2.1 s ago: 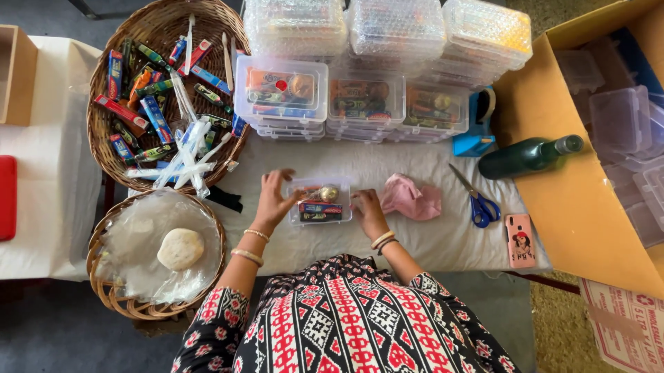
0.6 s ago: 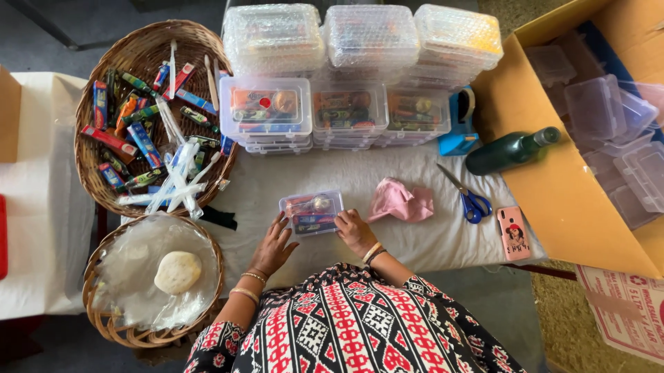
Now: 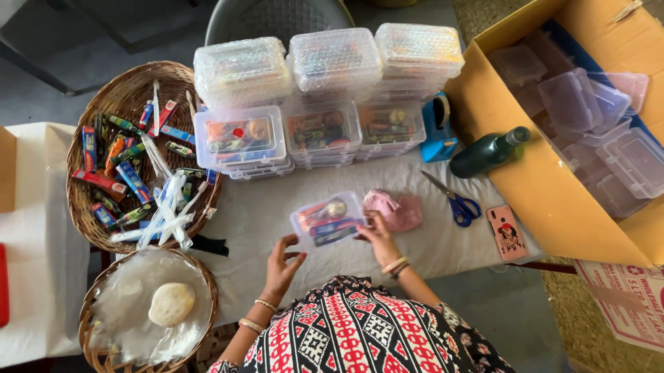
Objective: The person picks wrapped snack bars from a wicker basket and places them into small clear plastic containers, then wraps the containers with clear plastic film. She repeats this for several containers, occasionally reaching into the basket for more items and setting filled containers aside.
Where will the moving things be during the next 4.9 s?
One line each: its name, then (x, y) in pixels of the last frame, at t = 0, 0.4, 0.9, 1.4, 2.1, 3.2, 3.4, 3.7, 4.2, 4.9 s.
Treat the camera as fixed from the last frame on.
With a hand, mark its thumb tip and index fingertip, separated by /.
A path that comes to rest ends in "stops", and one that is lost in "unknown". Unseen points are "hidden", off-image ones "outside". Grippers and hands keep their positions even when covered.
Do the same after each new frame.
clear plastic container filled with toiletries: (329, 221) (426, 152) (408, 113) stops
left hand: (304, 254)/(296, 238) (308, 269)/(308, 242) (315, 267)/(313, 241) (315, 267)/(312, 242) (314, 268)/(311, 243) (276, 315)/(278, 288) (266, 325)/(268, 305) (248, 302)/(248, 299) (163, 261)/(164, 256) (186, 171)/(181, 160)
right hand: (358, 228)/(361, 216) (458, 171)/(464, 164) (442, 122)/(443, 116) (436, 122)/(450, 107) (419, 135)/(436, 121) (382, 229)/(380, 215) (379, 228)/(385, 222) (379, 226)/(385, 223) (379, 224)/(383, 218) (377, 216)/(380, 216)

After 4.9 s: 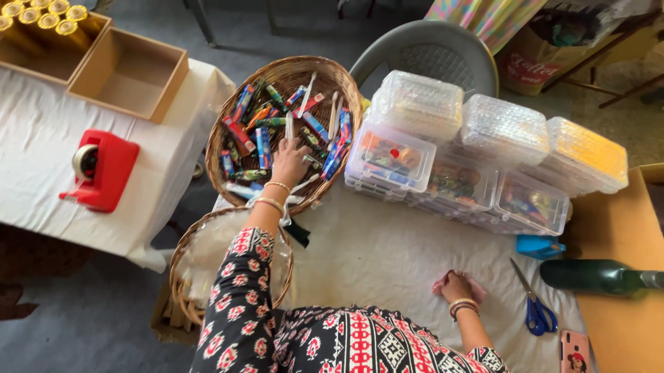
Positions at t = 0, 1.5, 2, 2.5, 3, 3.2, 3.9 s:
pink cloth: (456, 284) (378, 266) (380, 298) (416, 295) (427, 294) stops
small dark green bottle: hidden (383, 287) (364, 255) (345, 247) (342, 240) stops
blue and red toothpaste box: (334, 162) (334, 162) (334, 162) (334, 162) (334, 162) (334, 162) (310, 189)
left hand: (308, 162)/(310, 152) (380, 268)/(380, 246) (366, 259)/(361, 243) (350, 242)/(345, 226) (337, 218)/(337, 211) (329, 180)/(325, 173) (304, 202)/(297, 197)
right hand: (442, 281)/(444, 282) (371, 265)/(376, 244) (379, 275)/(370, 273) (410, 284)/(410, 279) (420, 289)/(427, 275) stops

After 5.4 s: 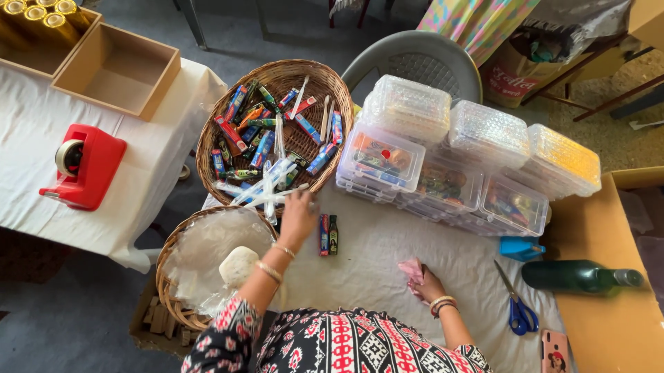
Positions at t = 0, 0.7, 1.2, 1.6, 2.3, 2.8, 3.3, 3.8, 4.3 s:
pink cloth: (412, 273) (414, 271) (413, 271) (413, 271) (408, 276) (378, 308) (432, 298) (418, 308) (474, 318)
small orange packet: (251, 116) (251, 116) (251, 116) (250, 115) (342, 273) (341, 253) (341, 237) stops
left hand: (318, 208)/(313, 199) (288, 163)/(288, 161) (244, 130)/(243, 124) (236, 129)/(236, 130) (336, 280)/(328, 276) (368, 313)/(368, 308) (356, 273)/(355, 262) (346, 245)/(363, 227) (341, 228)/(348, 222)
right hand: (409, 283)/(415, 267) (410, 281)/(416, 266) (410, 280)/(416, 264) (412, 282)/(415, 265) (404, 284)/(407, 270) (378, 330)/(372, 318) (431, 312)/(446, 291) (436, 326)/(432, 318) (471, 340)/(484, 330)

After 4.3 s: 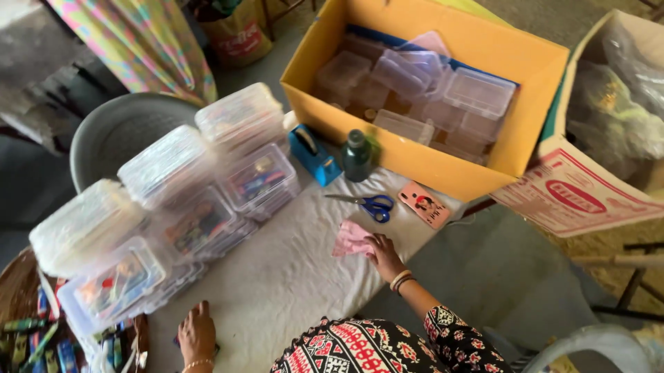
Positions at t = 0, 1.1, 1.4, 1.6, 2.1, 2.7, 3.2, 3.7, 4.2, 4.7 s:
pink cloth: (353, 240) (351, 246) (356, 235) (351, 230) (344, 233) (335, 247) (335, 249) (333, 248) (332, 248) (319, 255)
white toothbrush in clear wrapper: hidden hidden hidden hidden hidden (109, 371) (78, 348) (60, 352) outside (130, 363)
left hand: (206, 316)/(207, 305) (279, 357)/(269, 318) (284, 338)/(273, 305) (284, 343)/(267, 313) (272, 361)/(265, 345) outside (94, 364)/(82, 366) (134, 367)/outside outside outside
right hand: (368, 254)/(365, 240) (374, 255)/(362, 248) (374, 242)/(365, 234) (372, 237)/(361, 229) (356, 241)/(349, 235) (343, 265)/(336, 250) (341, 266)/(336, 251) (339, 265)/(333, 251) (339, 266)/(334, 251) (318, 265)/(319, 256)

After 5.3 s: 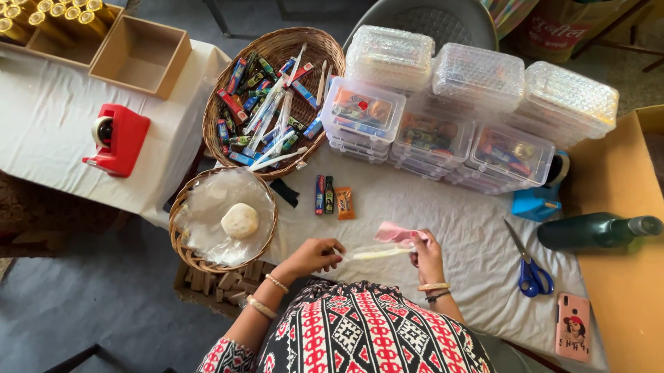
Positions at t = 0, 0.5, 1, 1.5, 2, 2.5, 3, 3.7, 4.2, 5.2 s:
pink cloth: (397, 234) (402, 229) (395, 229) (410, 217) (400, 234) (428, 242) (427, 244) (440, 230) (441, 225) (425, 232)
white toothbrush in clear wrapper: (378, 252) (379, 250) (378, 238) (382, 230) (380, 242) (311, 206) (316, 200) (317, 200) (307, 194) (307, 194)
left hand: (339, 257)/(344, 253) (342, 240)/(352, 240) (352, 230)/(354, 224) (353, 227)/(353, 222) (353, 241)/(349, 241) (304, 226)/(304, 229) (315, 221)/(310, 222) (317, 230)/(306, 222) (225, 227)/(216, 223) (197, 219)/(190, 214)
right hand: (412, 234)/(409, 236) (416, 234)/(415, 236) (414, 234)/(409, 238) (415, 228)/(418, 229) (432, 223)/(415, 235) (440, 250)/(439, 252) (425, 257)/(433, 249) (426, 254)/(437, 236) (429, 251)/(435, 233) (248, 237)/(229, 212)

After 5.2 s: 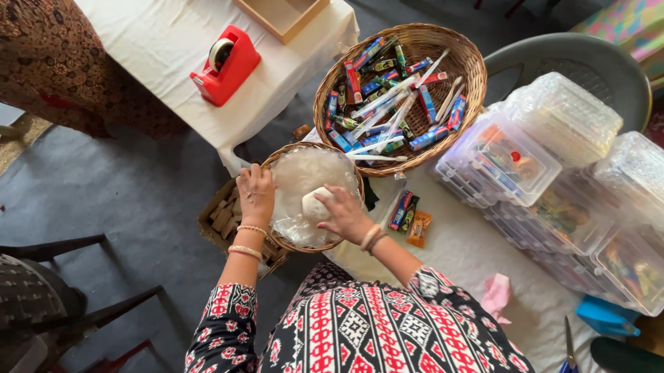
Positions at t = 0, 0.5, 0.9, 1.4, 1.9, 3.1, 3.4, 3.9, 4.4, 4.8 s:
small clear plastic bag: hidden hidden hidden (293, 204) (293, 196) (372, 207) (408, 267) (407, 270) (416, 280) (401, 277)
left hand: (270, 183)/(267, 175) (270, 184)/(267, 171) (280, 202)/(279, 199) (287, 202)/(285, 196) (284, 200)/(275, 201) (341, 212)/(342, 208) (386, 260)/(388, 259) (391, 267)/(389, 264) (404, 274)/(421, 270) (396, 279)/(404, 277)
right hand: (318, 226)/(315, 195) (318, 221)/(323, 182) (316, 218)/(326, 179) (316, 214)/(330, 176) (320, 217)/(327, 181) (397, 233)/(397, 234) (420, 279)/(441, 247) (433, 276)/(427, 274) (417, 278)/(420, 282) (409, 275)/(410, 280)

